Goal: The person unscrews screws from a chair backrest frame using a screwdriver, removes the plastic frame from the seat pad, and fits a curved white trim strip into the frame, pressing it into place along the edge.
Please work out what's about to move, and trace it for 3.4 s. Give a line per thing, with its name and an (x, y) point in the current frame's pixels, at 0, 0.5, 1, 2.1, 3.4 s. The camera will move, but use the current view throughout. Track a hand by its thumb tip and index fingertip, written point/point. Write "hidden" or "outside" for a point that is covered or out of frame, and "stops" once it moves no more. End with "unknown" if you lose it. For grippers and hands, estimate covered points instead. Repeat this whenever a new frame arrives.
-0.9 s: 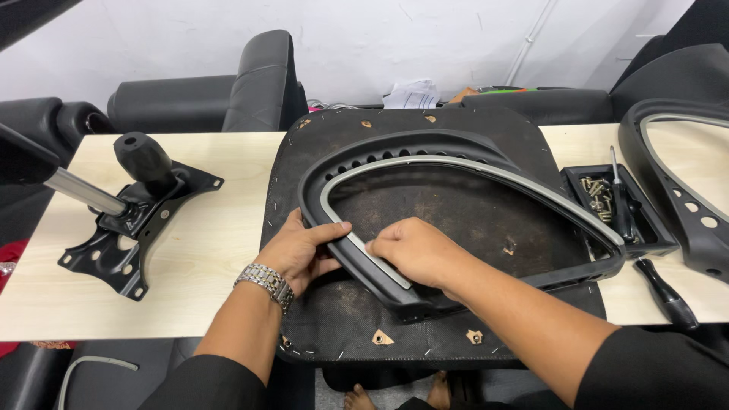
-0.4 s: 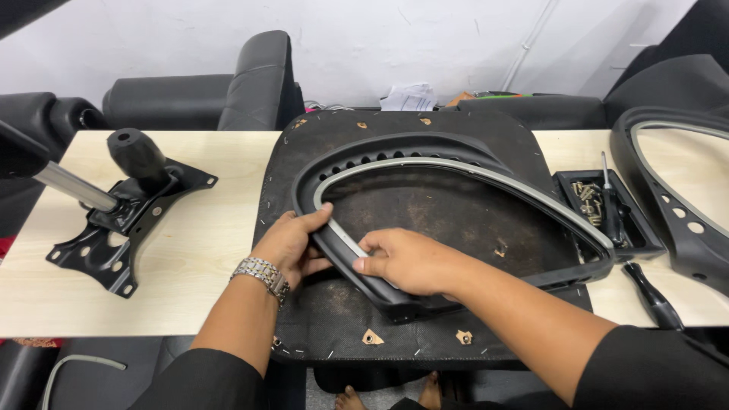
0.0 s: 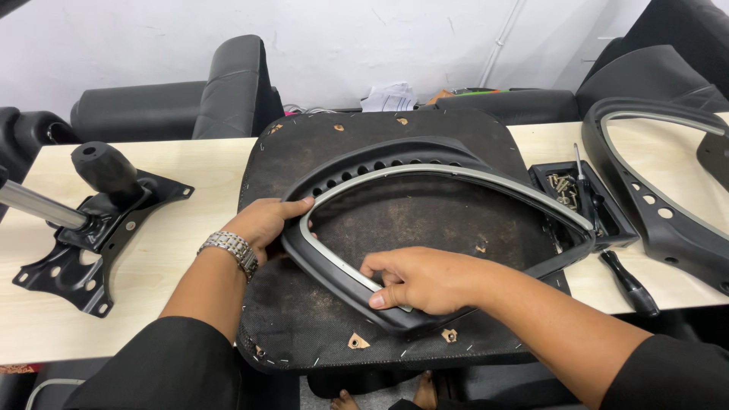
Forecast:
black plastic armrest frame: (399, 151) (397, 152) (402, 161) (333, 163) (336, 154)
curved white trim strip: (407, 169) (406, 170) (413, 178) (356, 169) (360, 161)
left hand: (310, 198)/(309, 217) (314, 202)/(306, 218) (326, 217)/(306, 237) (331, 218)/(323, 223) (325, 230)/(318, 233)
right hand: (373, 306)/(367, 289) (395, 311)/(414, 309) (403, 179)/(389, 194) (344, 213)/(333, 222) (403, 314)/(397, 306)

